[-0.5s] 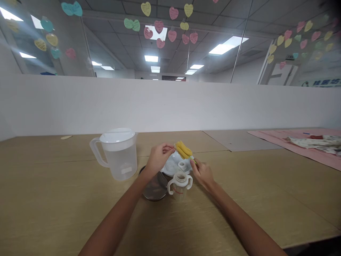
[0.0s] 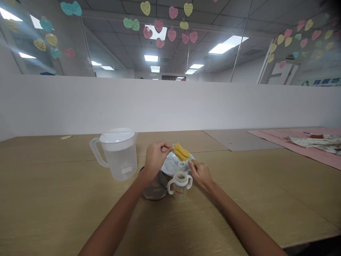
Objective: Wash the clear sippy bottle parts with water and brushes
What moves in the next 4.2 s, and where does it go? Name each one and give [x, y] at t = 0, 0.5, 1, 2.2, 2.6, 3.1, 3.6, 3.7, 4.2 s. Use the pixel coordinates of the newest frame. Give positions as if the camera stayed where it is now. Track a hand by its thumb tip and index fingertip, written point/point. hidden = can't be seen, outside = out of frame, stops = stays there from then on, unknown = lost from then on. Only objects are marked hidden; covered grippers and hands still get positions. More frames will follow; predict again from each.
yellow sponge bottle brush: [185, 156] [184, 155] [184, 155] [184, 162] stops
weighted straw with round connector: [170, 148] [147, 172] [150, 178] [155, 179] stops
clear dome bottle cap: [170, 164] [170, 164] [170, 164] [173, 158] stops
left hand: [171, 149]/[171, 149] [150, 170]/[150, 169] [157, 170]/[156, 169] [175, 166]/[179, 154] [176, 164]/[179, 151] [178, 164]/[182, 150] [176, 166]/[180, 151] stops

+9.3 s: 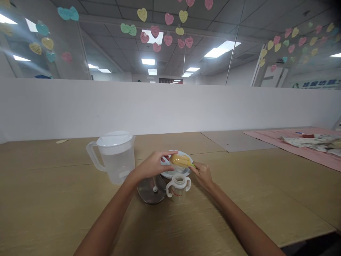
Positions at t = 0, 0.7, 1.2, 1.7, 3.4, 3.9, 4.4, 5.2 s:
yellow sponge bottle brush: [186, 163] [184, 166] [186, 163] [185, 164] [181, 160] [185, 155] [184, 156] [187, 155]
clear dome bottle cap: [176, 159] [174, 161] [175, 158] [174, 162] [149, 174] [147, 174] stops
left hand: [175, 169]/[178, 154] [177, 169]/[179, 153] [176, 166]/[177, 152] [178, 172]/[182, 156] [144, 173]/[147, 172] [165, 166]/[167, 162] [171, 169]/[171, 171] [171, 155]/[174, 157]

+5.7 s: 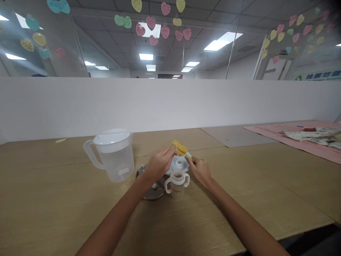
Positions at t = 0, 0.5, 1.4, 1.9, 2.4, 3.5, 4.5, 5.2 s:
yellow sponge bottle brush: [184, 151] [184, 151] [183, 152] [185, 157] [179, 166] [182, 162] [180, 163] [179, 154]
small clear silicone nipple: [174, 149] [168, 149] [145, 186] stops
white screw collar ring: [179, 163] [179, 163] [179, 163] [179, 163] hidden hidden [173, 167] [165, 149]
left hand: [172, 155]/[177, 156] [170, 154]/[167, 146] [149, 177]/[150, 173] [163, 167]/[163, 172] [172, 167]/[171, 171] [174, 170]/[171, 170] [175, 168]/[174, 173] [166, 150]/[163, 147]
right hand: [186, 158]/[190, 166] [187, 158]/[191, 168] [194, 160]/[194, 162] [193, 159]/[198, 161] [188, 163]/[195, 168] [191, 160]/[198, 165] [188, 161]/[195, 167] [188, 157]/[193, 167]

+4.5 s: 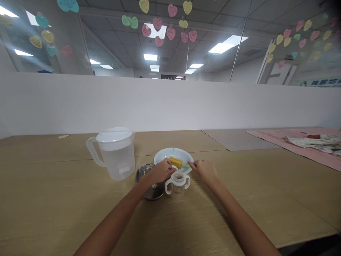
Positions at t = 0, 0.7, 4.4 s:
yellow sponge bottle brush: [181, 164] [180, 156] [182, 155]
white screw collar ring: [173, 168] [166, 150] [143, 185]
left hand: [175, 169]/[174, 174] [167, 150]/[164, 148] [182, 201]/[183, 209]

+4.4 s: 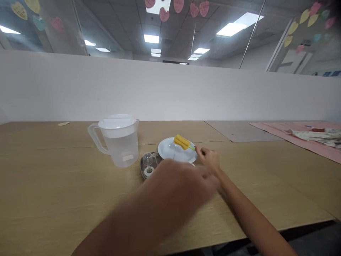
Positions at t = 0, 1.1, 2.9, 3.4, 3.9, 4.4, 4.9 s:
yellow sponge bottle brush: [186, 144] [199, 133] hidden hidden hidden [212, 159] [212, 159]
weighted straw with round connector: [159, 168] [159, 168] [159, 168] [159, 168] [159, 168] [158, 161] [175, 126]
clear sippy bottle with white handles: hidden [184, 175] [204, 173] [190, 174] stops
thin wire straw brush: [175, 152] [175, 152] [175, 152] [175, 152] [175, 152] [186, 124] [230, 94]
left hand: [195, 189]/[195, 197] [193, 179]/[189, 169] [217, 180]/[214, 154] [197, 175]/[193, 160] [158, 167]/[160, 167] [156, 154]/[157, 156] [171, 132]/[172, 133]
right hand: [196, 148]/[200, 157] [205, 146]/[203, 146] [200, 158]/[201, 157] [205, 152]/[206, 150] [178, 152]/[172, 149] [187, 132]/[182, 130] [200, 109]/[199, 108]

